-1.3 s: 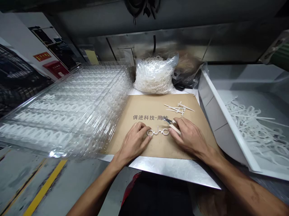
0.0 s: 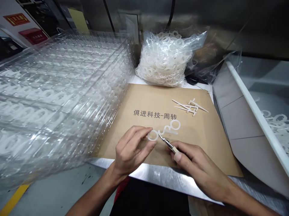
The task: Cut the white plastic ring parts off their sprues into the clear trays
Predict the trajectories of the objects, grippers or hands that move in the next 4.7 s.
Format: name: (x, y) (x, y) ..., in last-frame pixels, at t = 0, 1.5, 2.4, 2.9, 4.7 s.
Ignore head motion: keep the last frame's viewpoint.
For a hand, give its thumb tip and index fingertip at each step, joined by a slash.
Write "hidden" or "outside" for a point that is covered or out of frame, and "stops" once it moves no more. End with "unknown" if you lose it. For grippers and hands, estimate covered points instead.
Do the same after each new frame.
white plastic ring: (175, 125) (176, 126) (178, 126) (212, 144) (212, 144)
white plastic sprue: (167, 130) (168, 131) (168, 129) (206, 132) (206, 132)
left hand: (153, 140)/(152, 130) (155, 141)/(155, 132) (155, 141)/(156, 133) (157, 143)/(154, 133) outside
right hand: (172, 152)/(171, 159) (172, 151)/(173, 162) (172, 150)/(180, 165) (172, 149)/(180, 163) unknown

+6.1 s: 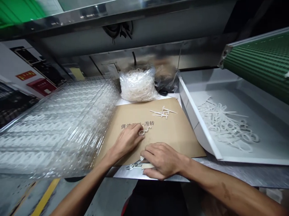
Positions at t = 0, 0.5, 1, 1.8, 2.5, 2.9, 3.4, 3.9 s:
metal side cutters with cream handles: (140, 164) (148, 139) (153, 134) (150, 136) (150, 137) stops
white plastic ring: (142, 133) (140, 130) (141, 136) (133, 130) (134, 131) (135, 132) stops
white plastic sprue: (148, 128) (143, 125) (147, 131) (142, 125) (144, 126) (146, 127) stops
left hand: (142, 135)/(142, 131) (141, 131)/(141, 132) (142, 138)/(143, 134) (134, 132)/(134, 126) (137, 134)/(135, 128) (137, 135)/(136, 129) stops
right hand: (143, 172)/(145, 159) (149, 145)/(147, 141) (153, 139)/(150, 134) (149, 139)/(149, 144) (149, 140)/(150, 146) (148, 140)/(151, 148) (148, 140)/(151, 148) (149, 140)/(154, 149)

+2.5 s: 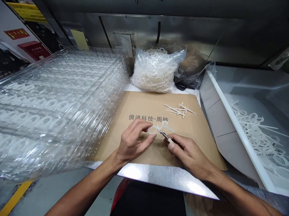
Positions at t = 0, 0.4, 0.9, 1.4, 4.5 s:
white plastic sprue: (165, 125) (166, 126) (167, 127) (166, 128) (202, 132)
left hand: (153, 132)/(154, 126) (153, 134)/(154, 127) (154, 135)/(155, 128) (154, 135)/(155, 129) (36, 85)/(33, 85)
right hand: (168, 143)/(167, 149) (168, 143)/(168, 151) (168, 143)/(169, 152) (168, 143)/(171, 154) (170, 142)/(168, 142)

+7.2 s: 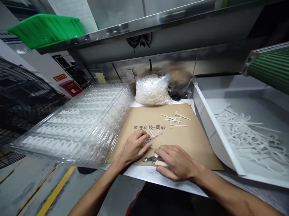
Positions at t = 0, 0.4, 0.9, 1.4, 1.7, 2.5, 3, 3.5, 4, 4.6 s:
metal side cutters with cream handles: (156, 160) (158, 158) (157, 157) (157, 156) (159, 149) stops
white plastic ring: (147, 140) (146, 143) (143, 147) (141, 151) (138, 137) (143, 141) (143, 142) (144, 142) stops
white plastic ring: (158, 134) (160, 146) (154, 140) (155, 145) (150, 127) (158, 131) (158, 131) (159, 132) (160, 132) (161, 133)
white plastic sprue: (152, 134) (153, 141) (145, 138) (148, 148) (145, 130) (153, 136) (154, 137) (155, 138) stops
left hand: (149, 143)/(151, 138) (146, 149)/(149, 146) (140, 148)/(145, 144) (141, 153)/(144, 148) (139, 139)/(139, 134) (145, 144)/(143, 137) (145, 145)/(143, 137) (146, 146)/(144, 138) stops
right hand: (157, 167)/(156, 158) (159, 163)/(157, 155) (159, 164)/(157, 155) (159, 162)/(155, 152) (158, 151)/(157, 154) (156, 150)/(161, 160) (156, 150)/(158, 159) (156, 150)/(160, 159) (156, 150)/(162, 160) (157, 150)/(162, 161)

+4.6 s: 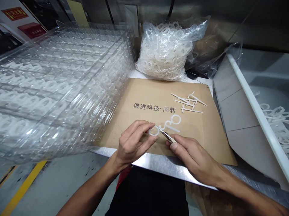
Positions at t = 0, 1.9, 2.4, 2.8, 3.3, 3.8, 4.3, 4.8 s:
metal side cutters with cream handles: (171, 140) hidden (159, 169) (157, 176) (157, 171) (160, 162) (171, 142) (171, 138)
white plastic ring: (176, 119) hidden (214, 150) (207, 134) (157, 115) (155, 127) (152, 121) (151, 126)
white plastic sprue: (169, 126) (184, 133) (184, 133) (185, 139) (164, 117) (162, 126) (162, 118) (166, 121)
left hand: (156, 135)/(156, 125) (21, 55)/(40, 56) (166, 139)/(177, 130) (199, 131)/(195, 132) (151, 115)/(147, 119) (152, 126)/(153, 127) (151, 124)/(152, 121) (152, 129)/(151, 123)

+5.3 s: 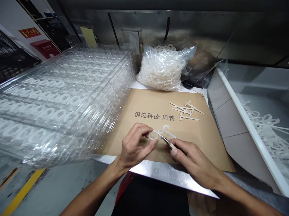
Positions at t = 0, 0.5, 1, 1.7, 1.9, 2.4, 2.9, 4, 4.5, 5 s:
metal side cutters with cream handles: (170, 145) (170, 145) (171, 144) (170, 142) (171, 142) (171, 145) (172, 144) (158, 166) (164, 161) (163, 160)
white plastic sprue: (167, 130) (169, 131) (170, 132) (184, 131) (188, 131) (188, 131) (188, 131) (212, 112) hidden hidden
left hand: (155, 138)/(154, 132) (156, 139)/(155, 132) (156, 140)/(155, 132) (155, 137)/(154, 132) (152, 139)/(152, 132) (58, 198)/(60, 172) (58, 82)/(73, 79) (202, 117)/(196, 120) (245, 122)/(244, 117) outside
right hand: (170, 148)/(172, 157) (170, 148)/(173, 158) (170, 147)/(172, 157) (170, 145)/(178, 157) (171, 145)/(178, 158) (171, 150)/(168, 155) (172, 150)/(167, 153) (161, 179)/(163, 158) (166, 177)/(166, 156) (166, 174)/(166, 153)

